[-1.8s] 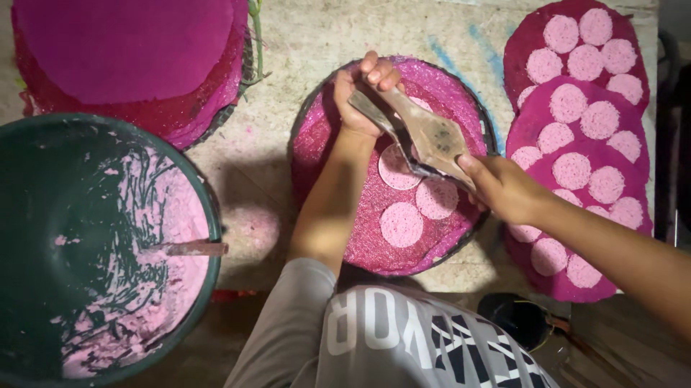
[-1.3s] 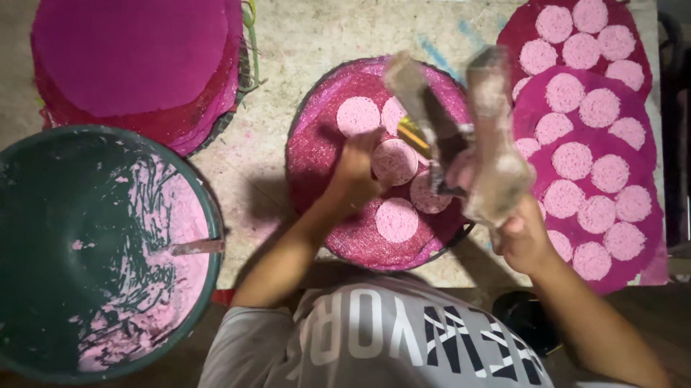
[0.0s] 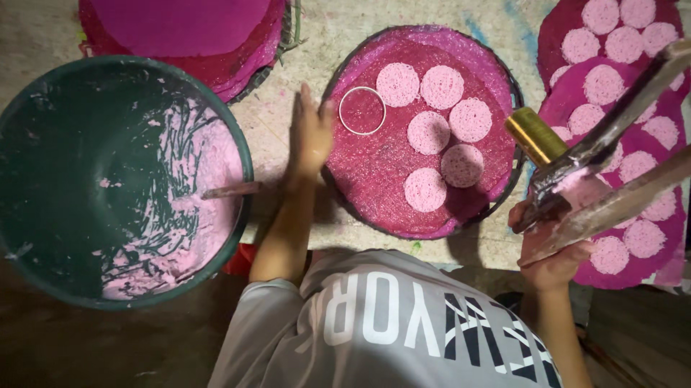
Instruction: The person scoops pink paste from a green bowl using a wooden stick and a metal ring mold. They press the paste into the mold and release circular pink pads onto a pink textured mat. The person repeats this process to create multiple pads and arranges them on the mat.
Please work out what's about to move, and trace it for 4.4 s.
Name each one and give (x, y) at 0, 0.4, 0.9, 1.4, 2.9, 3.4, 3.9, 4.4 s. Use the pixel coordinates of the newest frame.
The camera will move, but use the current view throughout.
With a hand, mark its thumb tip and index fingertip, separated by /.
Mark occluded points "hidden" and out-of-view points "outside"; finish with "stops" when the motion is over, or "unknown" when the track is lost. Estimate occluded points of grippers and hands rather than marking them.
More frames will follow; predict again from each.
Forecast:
wooden hand press with brass nozzle: (578, 194) (515, 169) (438, 156) (398, 142) (399, 133) (460, 150) (588, 200) (488, 215)
small ring mold: (362, 111) (362, 111) (362, 111) (362, 111) (362, 111) (380, 163) (410, 184) (401, 168)
left hand: (339, 112)/(315, 85) (343, 187)/(328, 160) (325, 140)/(322, 104) (281, 88)/(311, 100) (307, 81)/(321, 90) (383, 176)/(355, 126) (418, 212)/(399, 153) (426, 236)/(420, 179)
right hand: (594, 253)/(540, 203) (547, 215)/(492, 189) (476, 180)/(453, 206) (431, 148)/(449, 186) (422, 138)/(438, 161) (495, 184)/(463, 184) (610, 243)/(548, 227) (495, 266)/(500, 235)

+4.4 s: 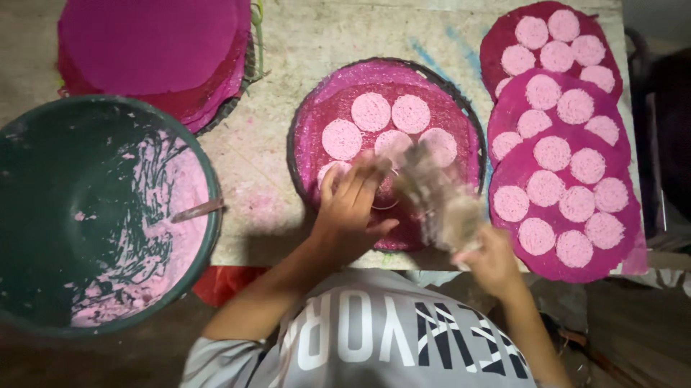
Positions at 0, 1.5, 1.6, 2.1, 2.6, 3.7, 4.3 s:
wooden hand press with brass nozzle: (448, 210) outside outside (18, 278) outside outside outside
flat wooden stick: (194, 212) (73, 234) (96, 229) (33, 252) outside outside outside
left hand: (391, 231)/(380, 179) outside outside (22, 284)/outside (2, 277)/outside outside outside
right hand: (457, 256)/(462, 229) (95, 227)/(84, 211) (129, 221)/(127, 210) (56, 263)/(54, 238) (36, 301)/outside (26, 268)/(35, 296) (55, 286)/(12, 273)

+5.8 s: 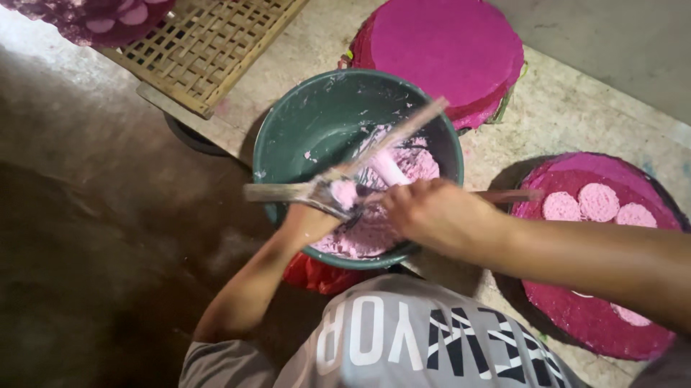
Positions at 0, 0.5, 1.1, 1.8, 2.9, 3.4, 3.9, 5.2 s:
wooden hand press with brass nozzle: (338, 192) (347, 181) (287, 131) (343, 133) outside (671, 303) (643, 260) (630, 248)
flat wooden stick: (470, 197) (455, 197) (352, 189) (405, 201) stops
left hand: (349, 195)/(348, 167) (350, 182)/(349, 148) (300, 139)/(273, 109) (367, 160)/(372, 152) outside (663, 218)/outside (559, 177)/(571, 179) (558, 171)/(569, 174)
right hand: (420, 212)/(411, 194) (395, 198)/(394, 184) (383, 197)/(369, 178) (466, 188)/(461, 148) outside outside/(685, 357) outside/(653, 320) (663, 268)/(661, 314)

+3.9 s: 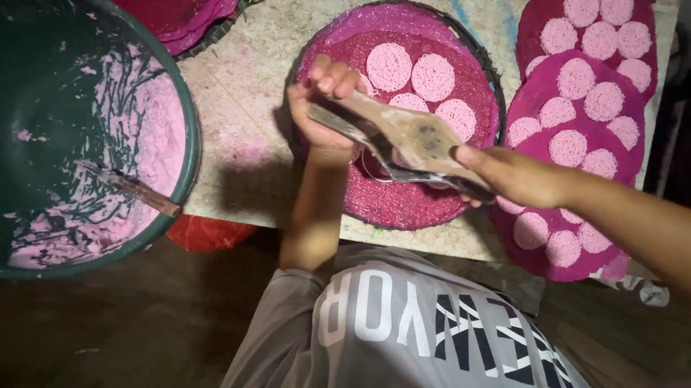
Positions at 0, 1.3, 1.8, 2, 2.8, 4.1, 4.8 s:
wooden hand press with brass nozzle: (419, 145) (413, 129) (398, 126) (443, 144) (598, 204) (418, 146) (552, 133)
small ring mold: (382, 161) (382, 161) (382, 161) (382, 161) (433, 195) (360, 186) (360, 186)
round tray with pink textured mat: (397, 114) (397, 114) (397, 114) (397, 114) (397, 114) (415, 127) (414, 106)
left hand: (304, 84)/(317, 80) (316, 66)/(329, 64) (298, 50)/(321, 48) (359, 122)/(353, 90) (423, 223)/(422, 160) (309, 97)/(310, 71) (324, 130)/(324, 117)
right hand: (466, 149)/(454, 191) (444, 140)/(460, 181) (436, 143)/(429, 157) (481, 176)/(445, 171) (617, 252)/(551, 211) (473, 154)/(436, 188) (597, 174)/(512, 182)

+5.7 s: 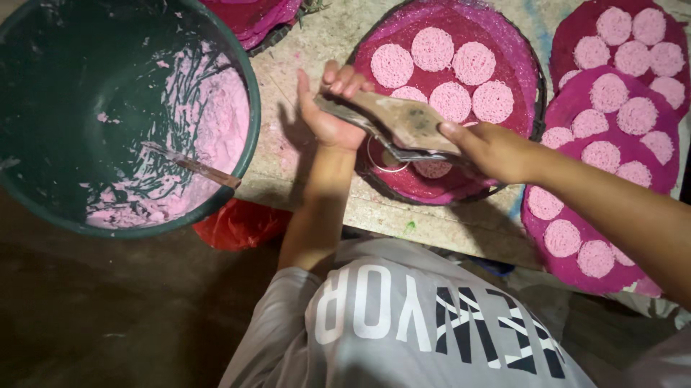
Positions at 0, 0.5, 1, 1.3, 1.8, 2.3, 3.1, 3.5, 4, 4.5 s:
wooden hand press with brass nozzle: (410, 127) (406, 124) (392, 133) (441, 100) (288, 370) (16, 325) (52, 248) (64, 245) (36, 241) (40, 228)
flat wooden stick: (197, 167) (197, 167) (197, 167) (197, 167) (197, 167) (197, 167) (161, 156) (235, 115) (212, 170) (164, 149)
left hand: (298, 70)/(326, 84) (311, 82)/(328, 95) (302, 81)/(319, 96) (351, 92)/(373, 71) (289, 354)/(318, 305) outside/(177, 347) (72, 224)/(54, 221) (76, 218)/(41, 210) (81, 217)/(25, 201) (68, 226)/outside
right hand: (447, 125)/(468, 172) (436, 127)/(458, 156) (430, 132)/(446, 159) (475, 117)/(485, 132) outside/(334, 301) (228, 320)/(237, 280) (153, 180)/(157, 163) (222, 129)/(222, 117) (212, 187)/(201, 174) (100, 179)/(100, 169)

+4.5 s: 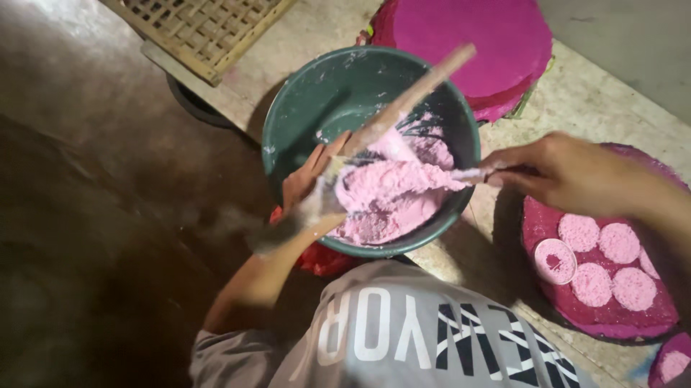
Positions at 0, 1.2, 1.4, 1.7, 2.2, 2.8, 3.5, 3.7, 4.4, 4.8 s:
wooden hand press with brass nozzle: (343, 183) (366, 174) (335, 161) (378, 179) (369, 173) (373, 165) (321, 123) (349, 135) (415, 145) (583, 283)
flat wooden stick: (459, 176) (494, 200) (474, 170) (491, 194) (484, 203) (482, 197) (378, 196) (401, 130) (448, 194) (448, 194)
left hand: (358, 192)/(349, 140) (361, 171)/(360, 140) (357, 166)/(358, 150) (378, 197)/(384, 162) (376, 181)/(377, 144) (382, 176)/(374, 123) (339, 116)/(326, 100) (347, 118)/(333, 97) (401, 184)/(413, 191) (559, 292)/(564, 272)
right hand: (481, 182)/(465, 173) (440, 207)/(425, 187) (514, 198)/(492, 181) (429, 204)/(423, 186) (422, 206)/(416, 182) (429, 194)/(429, 179) (408, 205)/(393, 177) (430, 178)/(416, 150) (505, 197)/(506, 141) outside

